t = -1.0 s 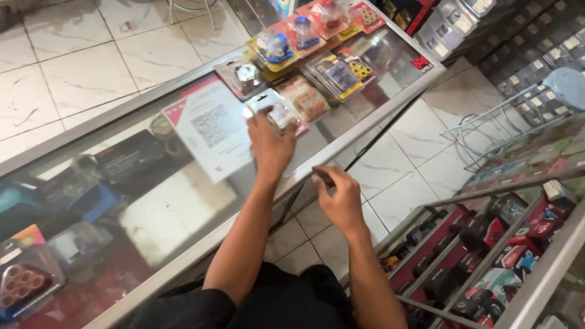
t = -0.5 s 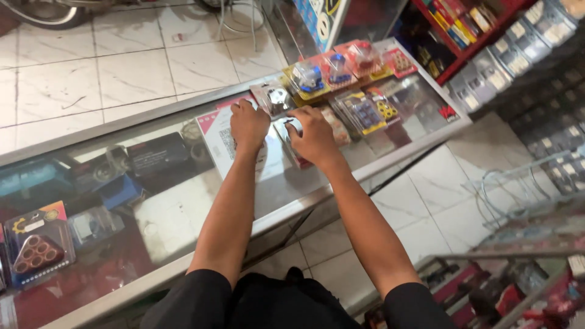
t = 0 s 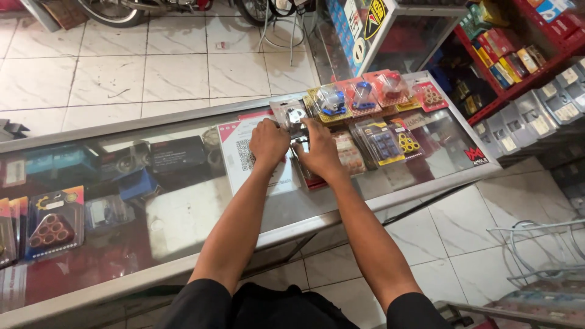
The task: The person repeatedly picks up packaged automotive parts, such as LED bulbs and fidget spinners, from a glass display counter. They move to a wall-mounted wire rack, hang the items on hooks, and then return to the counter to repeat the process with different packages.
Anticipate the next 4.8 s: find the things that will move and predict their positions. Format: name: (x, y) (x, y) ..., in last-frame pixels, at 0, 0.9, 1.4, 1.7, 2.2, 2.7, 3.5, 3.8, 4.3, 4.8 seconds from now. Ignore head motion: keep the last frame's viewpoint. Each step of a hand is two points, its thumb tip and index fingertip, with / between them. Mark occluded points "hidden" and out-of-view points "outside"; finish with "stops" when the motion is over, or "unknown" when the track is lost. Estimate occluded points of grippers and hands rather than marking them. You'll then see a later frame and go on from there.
white blister pack with black and silver part: (293, 119) (341, 196) (425, 248) (489, 315) outside outside outside outside hidden hidden
left hand: (282, 129)/(273, 128) (320, 194)/(322, 191) (396, 239)/(400, 249) (458, 300)/(478, 260) outside outside unknown
right hand: (296, 146)/(303, 120) (362, 204)/(350, 200) (439, 279)/(421, 262) outside/(450, 314) outside outside unknown

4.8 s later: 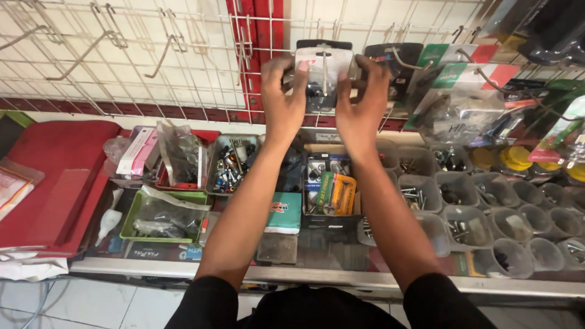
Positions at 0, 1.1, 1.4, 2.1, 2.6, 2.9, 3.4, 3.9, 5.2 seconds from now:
white blister pack with black and silver part: (322, 79) (302, 76) (302, 76) hidden hidden hidden hidden hidden hidden
left hand: (304, 66)/(296, 64) (256, 154)/(243, 141) (229, 273)/(219, 268) outside outside outside unknown
right hand: (344, 77)/(358, 61) (321, 156)/(328, 135) (294, 259)/(291, 252) outside outside outside unknown

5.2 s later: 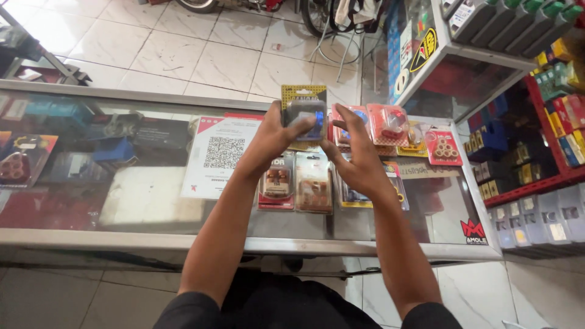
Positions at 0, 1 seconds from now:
yellow blister pack with blue and chrome part: (304, 114) (365, 284)
left hand: (312, 121)/(305, 106) (374, 248)/(382, 249)
right hand: (322, 144)/(338, 107) (371, 312)/(397, 294)

